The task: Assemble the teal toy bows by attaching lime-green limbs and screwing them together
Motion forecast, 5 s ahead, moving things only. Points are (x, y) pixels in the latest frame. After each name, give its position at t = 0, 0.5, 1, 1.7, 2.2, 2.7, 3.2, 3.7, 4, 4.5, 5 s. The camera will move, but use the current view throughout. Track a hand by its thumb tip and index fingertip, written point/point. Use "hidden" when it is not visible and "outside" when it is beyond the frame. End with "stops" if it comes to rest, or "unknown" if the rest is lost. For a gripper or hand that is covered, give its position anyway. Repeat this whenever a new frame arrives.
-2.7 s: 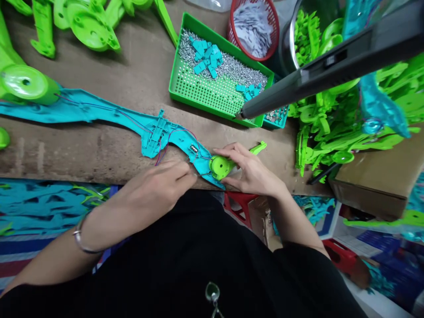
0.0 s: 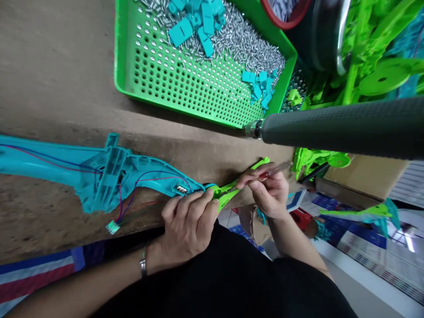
small red-handled screwdriver: (266, 175) (260, 179) (266, 183) (265, 195) (264, 186) (261, 185) (260, 186) (266, 176) (257, 175) (279, 181) (241, 171)
left hand: (214, 205)/(218, 203) (215, 207)/(218, 212) (215, 205)/(218, 210) (214, 208)/(217, 211) (212, 208)/(219, 211) (214, 208)/(219, 213) (215, 210)/(221, 216) (216, 208)/(221, 212) (216, 209)/(221, 210) (217, 207)/(220, 201) (214, 206)/(221, 201)
right hand: (250, 184)/(253, 177) (246, 188)/(247, 182) (254, 192)/(261, 183) (247, 200)/(259, 192) (245, 194)/(251, 186) (242, 196)/(247, 192) (241, 194)/(246, 192) (252, 184)/(261, 180) (242, 187)/(247, 181) (250, 178)/(249, 172) (254, 164)/(244, 155)

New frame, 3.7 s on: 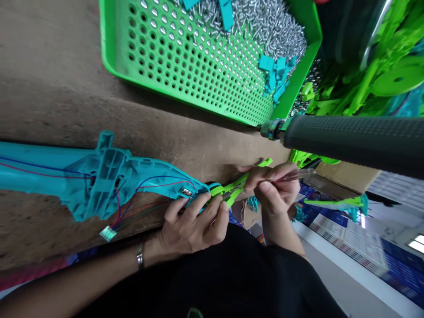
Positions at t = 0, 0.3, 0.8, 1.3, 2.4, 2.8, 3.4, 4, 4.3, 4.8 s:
teal bow body with wires: (103, 180) (103, 180) (106, 176) (102, 172) (123, 201) (115, 199) (109, 197) (112, 206) (113, 212) (111, 208)
lime-green limb with clear blade: (233, 189) (231, 190) (234, 187) (239, 193) (232, 202) (232, 204) (239, 198) (241, 199) (241, 204) (234, 203)
small red-handled screwdriver: (277, 179) (267, 178) (291, 186) (247, 168) stops
left hand: (218, 207)/(225, 211) (219, 207)/(225, 210) (219, 205)/(224, 201) (217, 204)/(226, 201) (219, 206)/(232, 204) (223, 214)/(230, 200) (213, 210)/(230, 189) (221, 217)/(231, 197) (229, 217)/(236, 193) (214, 241)/(200, 212)
right hand: (259, 185)/(270, 183) (248, 187)/(256, 183) (257, 179)/(261, 175) (259, 162)/(250, 153) (234, 207)/(217, 192) (236, 215)/(221, 187) (227, 211)/(224, 189) (227, 208)/(220, 183) (233, 214)/(219, 186) (234, 217)/(217, 189)

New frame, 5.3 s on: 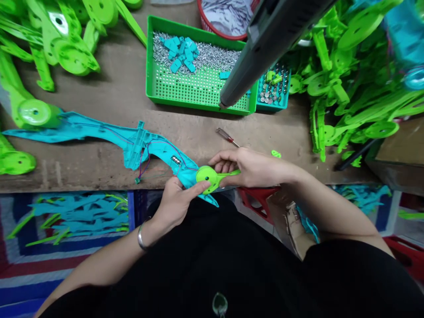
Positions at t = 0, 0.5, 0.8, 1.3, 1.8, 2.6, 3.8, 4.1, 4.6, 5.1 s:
teal bow body with wires: (136, 147) (134, 148) (139, 147) (127, 141) (119, 130) (139, 138) (153, 137) stops
lime-green limb with clear blade: (221, 177) (225, 181) (223, 178) (223, 168) (213, 143) (221, 161) (234, 157) (232, 150) stops
grey electric screwdriver: (272, 37) (272, 37) (272, 37) (272, 37) (272, 37) (272, 37) (272, 37) (278, 23) outside (287, 2)
left hand: (211, 181)/(206, 180) (210, 187)/(207, 186) (211, 182)/(206, 186) (214, 170)/(204, 166) (188, 135)/(198, 147) (221, 170)/(215, 166) (218, 176)/(228, 164) (215, 168)/(223, 159) (211, 163)/(220, 152) (210, 163)/(219, 152)
right hand: (220, 186)/(208, 168) (220, 186)/(218, 178) (215, 186)/(219, 185) (247, 189)/(230, 167) (251, 165)/(233, 146) (232, 161)/(232, 162) (242, 123)/(237, 128) (222, 92)/(256, 47) (229, 3)/(232, 12) (224, 25)/(232, 24)

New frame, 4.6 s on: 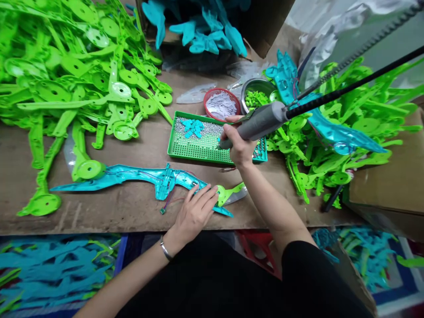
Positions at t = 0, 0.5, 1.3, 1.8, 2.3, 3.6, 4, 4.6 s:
grey electric screwdriver: (257, 124) (252, 123) (290, 199) hidden hidden (310, 180) (294, 182) (270, 131)
right hand: (224, 121)/(225, 120) (221, 125)/(225, 124) (242, 195)/(243, 182) unknown

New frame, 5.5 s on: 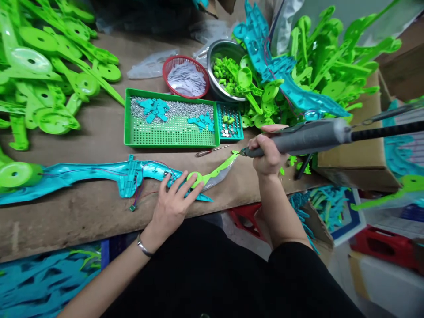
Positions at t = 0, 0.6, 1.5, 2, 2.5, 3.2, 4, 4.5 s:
teal bow body with wires: (130, 177) (130, 177) (133, 174) (163, 190) (167, 190) (162, 189) (160, 191) (159, 192)
lime-green limb with clear blade: (216, 172) (216, 172) (211, 174) (236, 169) (238, 164) stops
grey electric screwdriver: (301, 139) (284, 133) (211, 119) (221, 111) stops
left hand: (189, 194)/(203, 184) (191, 194)/(203, 184) (131, 206)/(131, 185) (163, 219)/(166, 204) (197, 177)/(193, 179) (203, 181)/(200, 183) (199, 181)/(201, 183) (199, 181)/(200, 183)
right hand: (261, 132)/(265, 130) (249, 138)/(255, 137) (183, 150)/(193, 119) (208, 192)/(204, 185) (207, 180)/(202, 179) (207, 186)/(206, 188) stops

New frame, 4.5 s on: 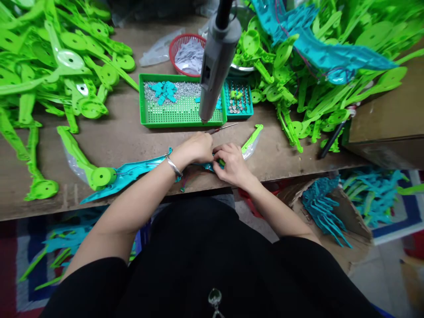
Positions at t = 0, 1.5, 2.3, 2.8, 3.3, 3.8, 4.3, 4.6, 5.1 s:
lime-green limb with clear blade: (249, 144) (237, 150) stops
teal bow cover shell: hidden outside (111, 32) (70, 17) (107, 104) (109, 104) (123, 106) (121, 120) (132, 171)
small lime-green plug: hidden hidden hidden (238, 110) (229, 134) (171, 180) (171, 185) (150, 206) (102, 270)
small lime-green plug: hidden hidden hidden hidden (229, 140) (229, 140) (229, 140) (236, 137) (162, 134)
left hand: (207, 158)/(208, 159) outside (128, 54)/(111, 44) (115, 73)/(113, 73) (156, 132)/(147, 119) (155, 128)/(143, 120) (165, 131)/(150, 119) (150, 129)/(151, 124) (149, 181)/(153, 153)
right hand: (213, 163)/(213, 165) (246, 54)/(237, 47) (238, 103)/(228, 101) (236, 113)/(235, 108) (227, 135)/(224, 132) (175, 179)/(166, 177) (177, 183)/(167, 182) (237, 138)/(232, 139) (177, 137)/(173, 133)

